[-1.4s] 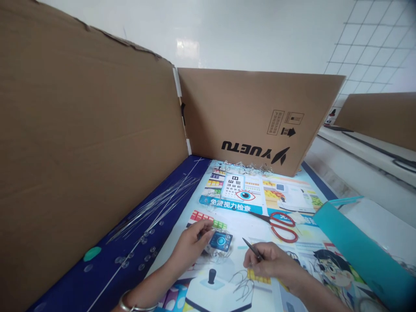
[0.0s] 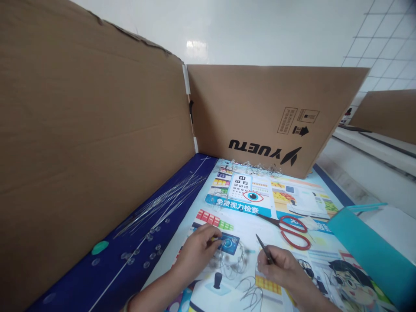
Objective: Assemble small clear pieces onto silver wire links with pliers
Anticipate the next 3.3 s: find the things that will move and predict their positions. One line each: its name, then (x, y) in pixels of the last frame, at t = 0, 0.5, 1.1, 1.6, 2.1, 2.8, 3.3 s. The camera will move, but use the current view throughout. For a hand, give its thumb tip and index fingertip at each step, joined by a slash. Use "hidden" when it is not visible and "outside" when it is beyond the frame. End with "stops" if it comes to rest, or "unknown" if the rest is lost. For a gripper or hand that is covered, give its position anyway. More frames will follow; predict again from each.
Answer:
small dark pliers: (265, 250) (266, 251) (262, 257) (263, 258) (263, 256) (270, 253) (267, 224)
chain of clear beads and wire links: (233, 260) (235, 261) (237, 268) (241, 267) (242, 268) (245, 270) (250, 248)
left hand: (219, 241)/(222, 240) (219, 238)/(223, 241) (225, 245)/(228, 251) (233, 249)/(232, 245) (232, 248)/(231, 247) (233, 250)/(231, 249) (243, 234)/(242, 234)
right hand: (262, 268)/(264, 269) (263, 270)/(264, 272) (261, 276)/(260, 275) (261, 277)/(263, 277) (260, 273)/(262, 275) (264, 267)/(266, 270) (265, 231)/(268, 237)

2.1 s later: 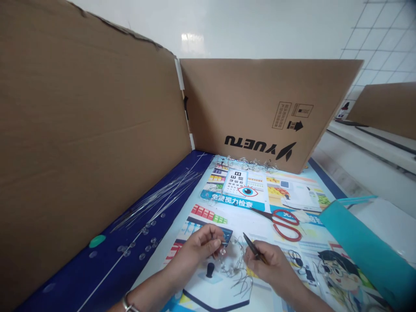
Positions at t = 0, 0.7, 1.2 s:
small dark pliers: (253, 247) (259, 244) (257, 217)
chain of clear beads and wire links: (231, 258) (234, 259) (240, 240)
left hand: (222, 240)/(222, 239) (222, 242)/(222, 240) (233, 227)/(234, 227)
right hand: (249, 262)/(251, 264) (252, 257)/(255, 260) (255, 224)/(258, 229)

